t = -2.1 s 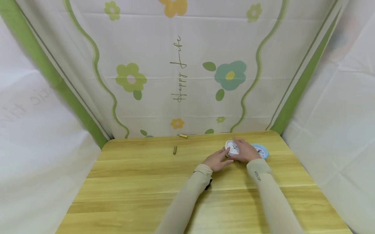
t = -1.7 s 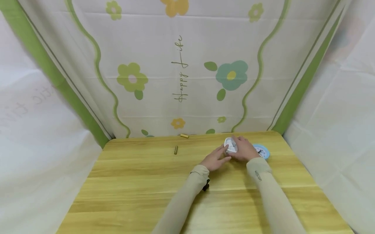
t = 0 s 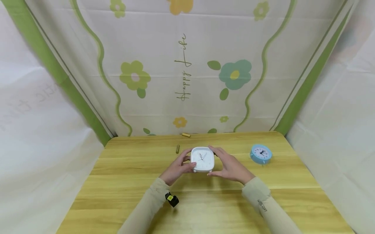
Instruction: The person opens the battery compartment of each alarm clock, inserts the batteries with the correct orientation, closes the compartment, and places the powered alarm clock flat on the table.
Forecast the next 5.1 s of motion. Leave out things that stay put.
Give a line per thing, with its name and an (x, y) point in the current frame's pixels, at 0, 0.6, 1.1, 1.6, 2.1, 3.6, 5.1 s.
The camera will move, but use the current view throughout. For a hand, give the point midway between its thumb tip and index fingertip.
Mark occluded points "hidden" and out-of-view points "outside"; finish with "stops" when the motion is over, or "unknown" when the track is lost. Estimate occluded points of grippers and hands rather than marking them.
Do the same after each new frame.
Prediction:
white square alarm clock: (202, 159) (203, 163) stops
left hand: (196, 157) (196, 161) (199, 166) (204, 168) (204, 166) stops
right hand: (209, 161) (208, 165) (208, 166) (208, 167) (206, 167) (205, 170) (206, 167)

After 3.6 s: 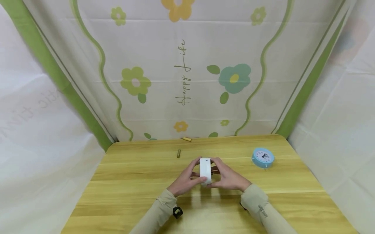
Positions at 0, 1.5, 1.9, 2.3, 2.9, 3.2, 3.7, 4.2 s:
white battery cover: hidden (206, 176) (206, 175) (206, 175) (202, 175) (202, 176) (201, 174) (200, 170)

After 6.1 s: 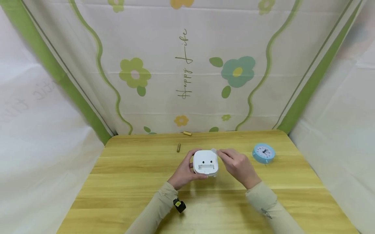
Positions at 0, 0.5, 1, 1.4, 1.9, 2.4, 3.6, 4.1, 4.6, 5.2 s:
white battery cover: (214, 151) (225, 146) (230, 149) (232, 153) (235, 165) (235, 167) (236, 168) (237, 167) (237, 167) hidden
right hand: (220, 155) (229, 151) (233, 153) (235, 156) (236, 166) (236, 168) (236, 169) (219, 164) (210, 167) (211, 168)

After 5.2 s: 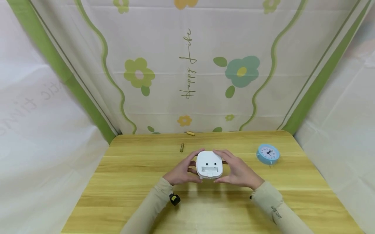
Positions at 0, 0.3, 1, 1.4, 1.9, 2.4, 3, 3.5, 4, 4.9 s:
white square alarm clock: (209, 165) (207, 162) (206, 158) (205, 158) (211, 157) (213, 156) (214, 156) stops
left hand: (203, 167) (200, 160) (189, 144) (191, 138) (195, 139) (193, 139) (192, 140) (188, 139) (191, 134) (196, 139)
right hand: (214, 168) (212, 166) (211, 161) (211, 162) (215, 160) (217, 160) stops

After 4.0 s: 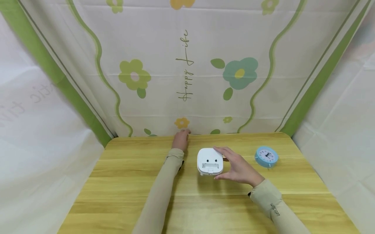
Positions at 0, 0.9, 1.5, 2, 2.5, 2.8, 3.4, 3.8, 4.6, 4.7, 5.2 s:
yellow battery: (189, 132) (190, 145) (188, 145) (189, 143) (181, 140) (181, 141) (186, 144) (188, 148) (186, 146) (186, 146) (192, 151)
left hand: (189, 137) (193, 143) (193, 145) (188, 144) (182, 140) (183, 142) (188, 146) (190, 151) (189, 149) (189, 149) (196, 153)

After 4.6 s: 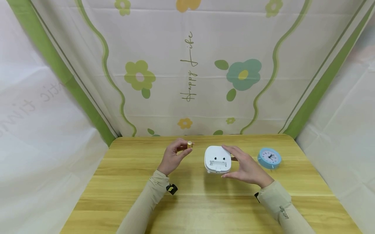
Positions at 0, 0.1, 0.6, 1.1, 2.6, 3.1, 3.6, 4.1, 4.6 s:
yellow battery: (190, 145) (190, 145) (196, 150) (210, 159) hidden hidden (218, 168) (219, 167) (215, 167)
left hand: (192, 149) (192, 149) (199, 153) (212, 163) (219, 175) (218, 174) (217, 174) (216, 175) (213, 172)

